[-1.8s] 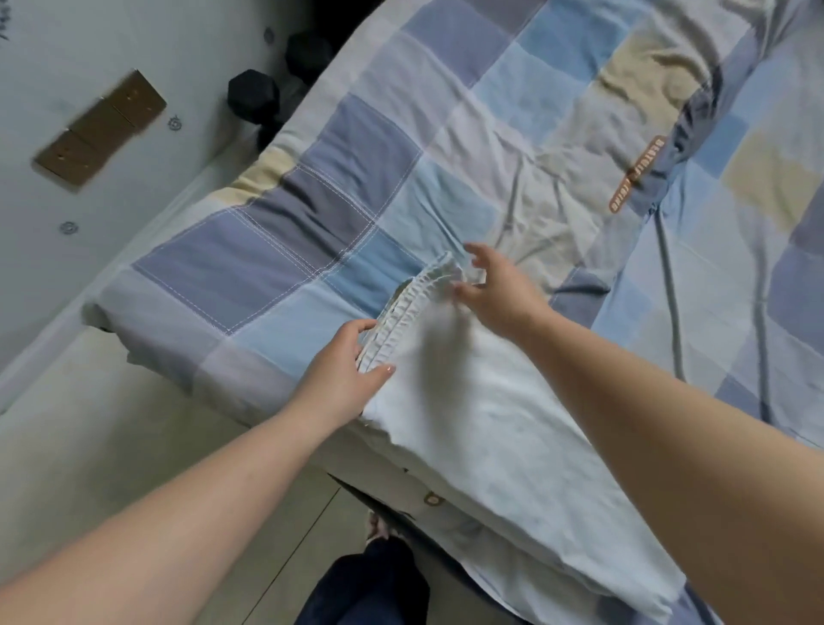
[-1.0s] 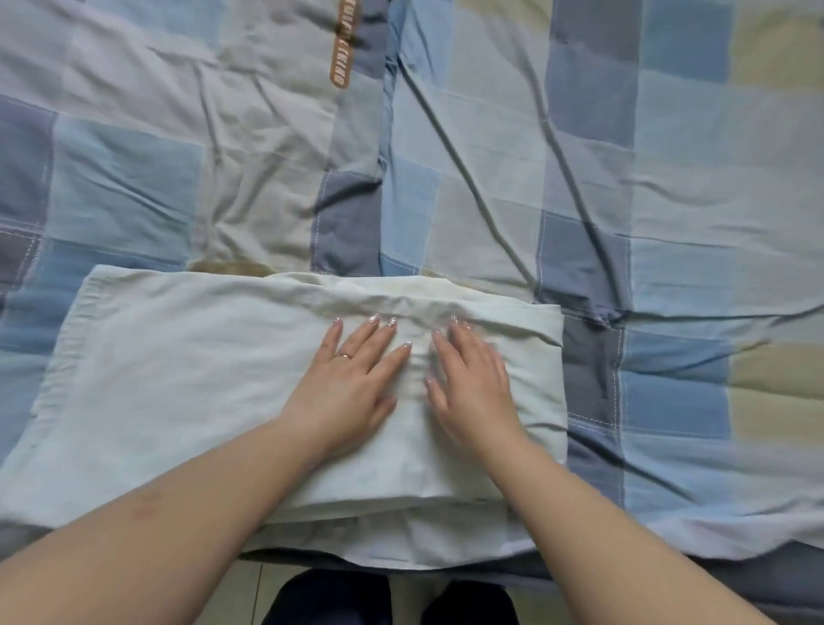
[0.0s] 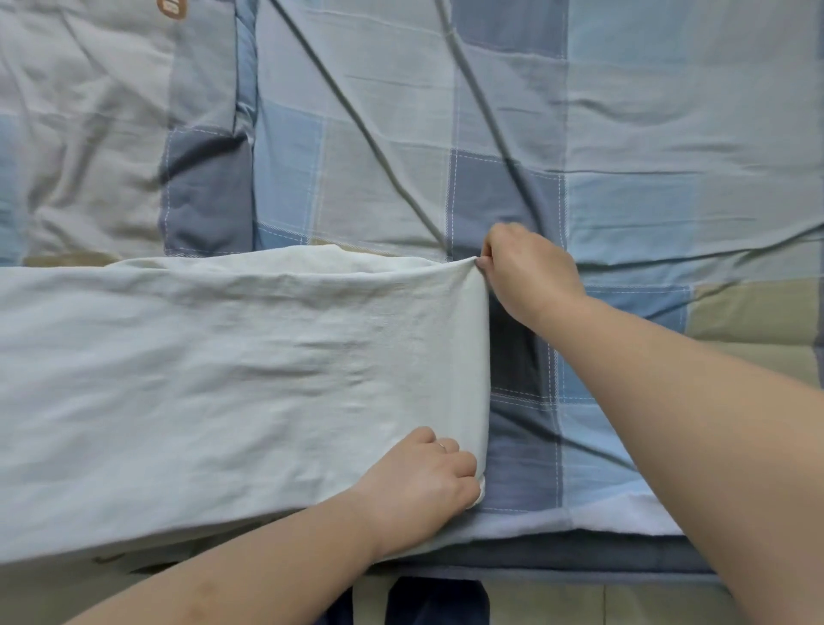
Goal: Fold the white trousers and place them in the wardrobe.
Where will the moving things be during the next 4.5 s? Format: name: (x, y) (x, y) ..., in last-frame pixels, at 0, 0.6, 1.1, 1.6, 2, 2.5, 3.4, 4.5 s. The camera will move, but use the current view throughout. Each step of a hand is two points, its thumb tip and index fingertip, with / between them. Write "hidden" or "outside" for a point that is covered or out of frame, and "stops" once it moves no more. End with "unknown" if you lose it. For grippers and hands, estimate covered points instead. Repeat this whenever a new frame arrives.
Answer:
white trousers: (219, 393) (175, 364) (176, 393) (16, 429) outside (24, 393) outside (49, 405)
left hand: (429, 519)/(437, 516) (310, 365)/(304, 310) (335, 449)/(363, 385) (117, 215)/(192, 231) outside outside outside (174, 218)/(193, 199)
right hand: (482, 249)/(490, 252) (371, 374)/(368, 319) (441, 398)/(447, 366) (84, 422)/(138, 274) outside outside outside (109, 572)/(98, 552)

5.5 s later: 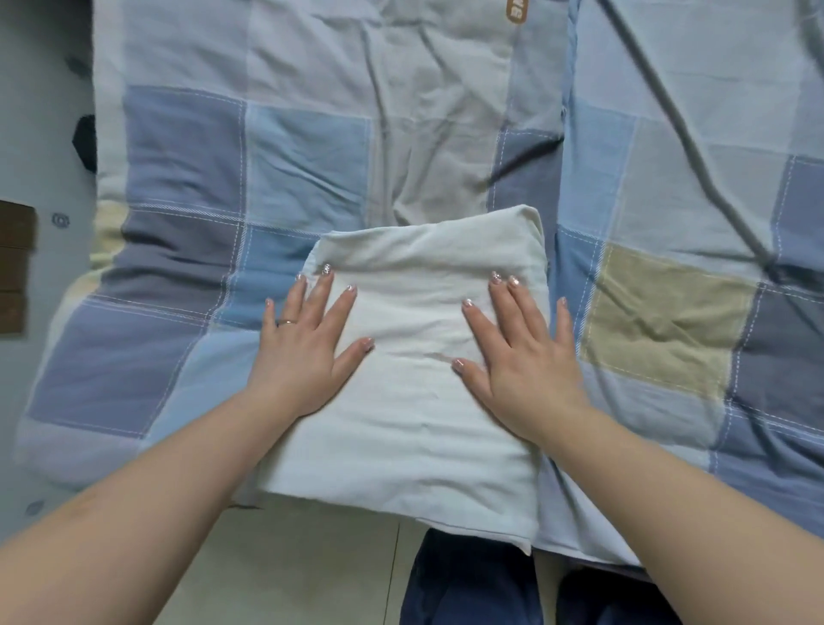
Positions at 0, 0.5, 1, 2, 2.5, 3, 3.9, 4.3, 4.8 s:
white trousers: (412, 374) (410, 375) (429, 407) hidden hidden hidden hidden hidden hidden
left hand: (374, 338)/(350, 289) (353, 388)/(322, 299) (352, 423)/(335, 348) unknown
right hand: (456, 355)/(469, 294) (443, 413)/(477, 320) (492, 413)/(499, 334) unknown

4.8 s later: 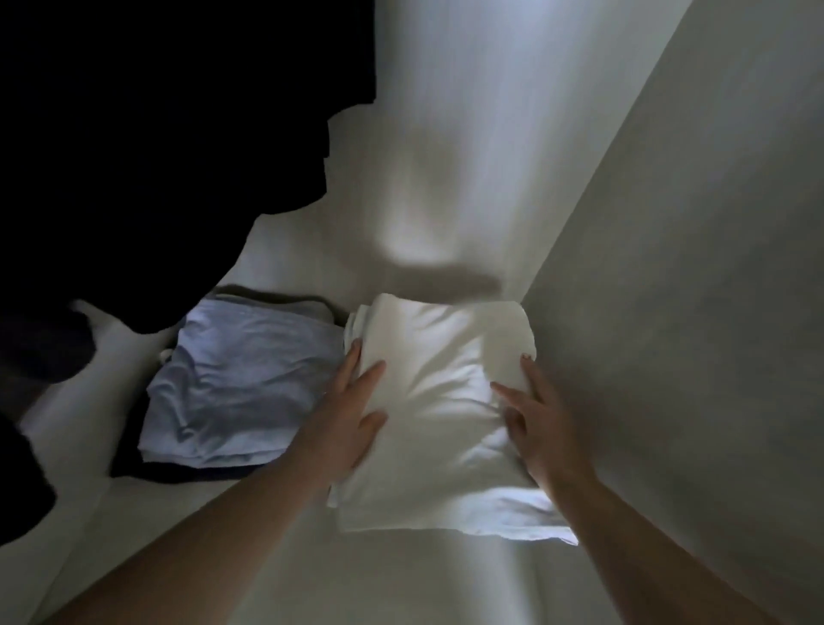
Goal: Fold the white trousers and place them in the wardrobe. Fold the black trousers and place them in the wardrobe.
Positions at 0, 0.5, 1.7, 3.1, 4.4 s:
white trousers: (438, 412) (444, 396) (442, 384) hidden hidden
left hand: (383, 410)/(381, 356) (395, 395)/(389, 357) (394, 389)/(399, 378) unknown
right hand: (513, 413)/(493, 390) (501, 395)/(485, 371) (442, 377)/(434, 372) unknown

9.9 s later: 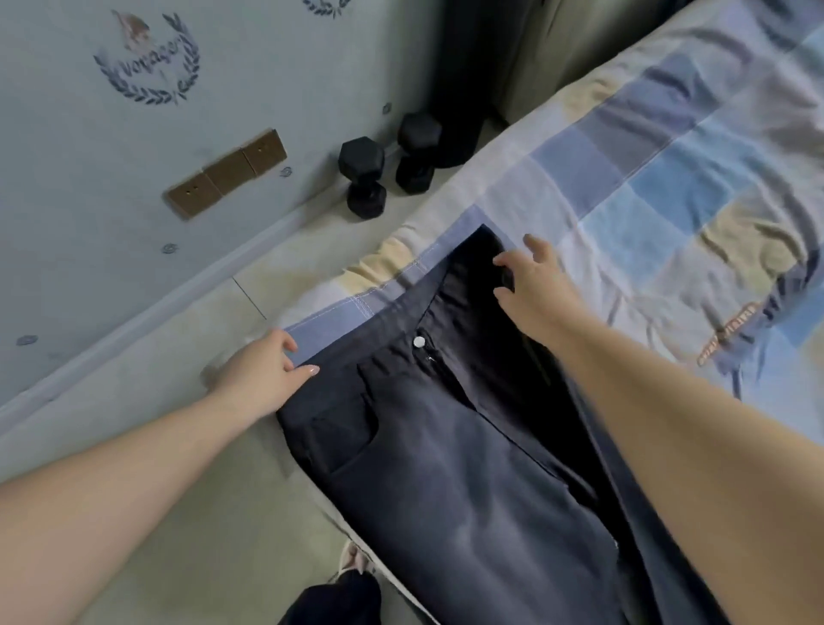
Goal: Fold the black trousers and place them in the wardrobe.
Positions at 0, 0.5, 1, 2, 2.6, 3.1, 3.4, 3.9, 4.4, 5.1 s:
black trousers: (496, 477) (464, 466) (466, 489) (647, 608) outside (781, 600) (723, 586) (721, 596) outside outside
left hand: (313, 364)/(292, 353) (411, 352)/(422, 346) (406, 324)/(421, 314) outside outside outside outside outside outside outside
right hand: (504, 285)/(497, 257) (451, 363)/(454, 349) (438, 398)/(431, 384) outside outside outside outside outside outside outside

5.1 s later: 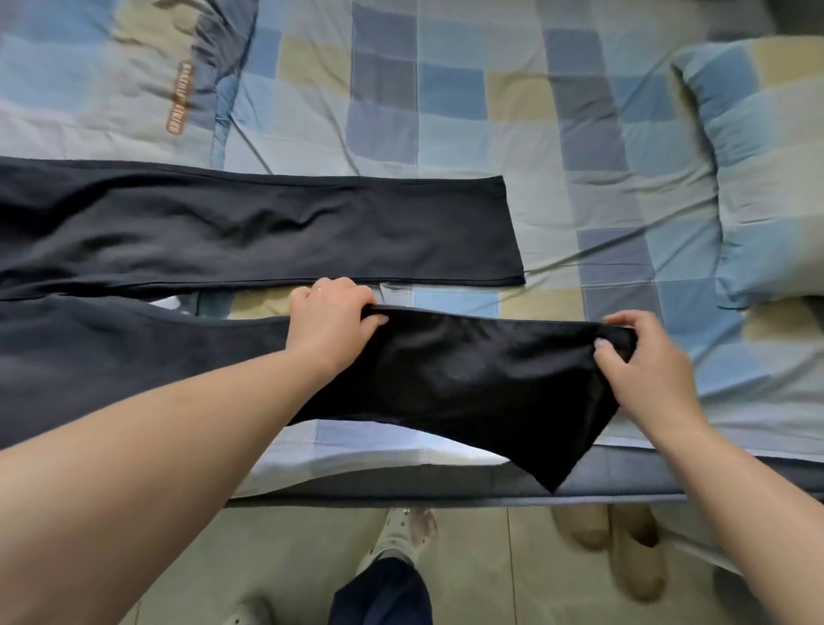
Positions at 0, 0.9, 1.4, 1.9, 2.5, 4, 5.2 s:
black trousers: (180, 316) (175, 336) (153, 341) (139, 341) (120, 344) (31, 221) (179, 224)
left hand: (383, 308)/(369, 303) (316, 440)/(316, 443) (275, 402)/(272, 408) (245, 454)/(235, 478) outside/(36, 455) outside (173, 278)/(172, 276)
right hand: (598, 341)/(603, 321) (408, 405)/(391, 389) (432, 444)/(391, 430) (351, 429)/(345, 430) (28, 514)/(43, 539) (102, 139)/(102, 148) (323, 336)/(321, 332)

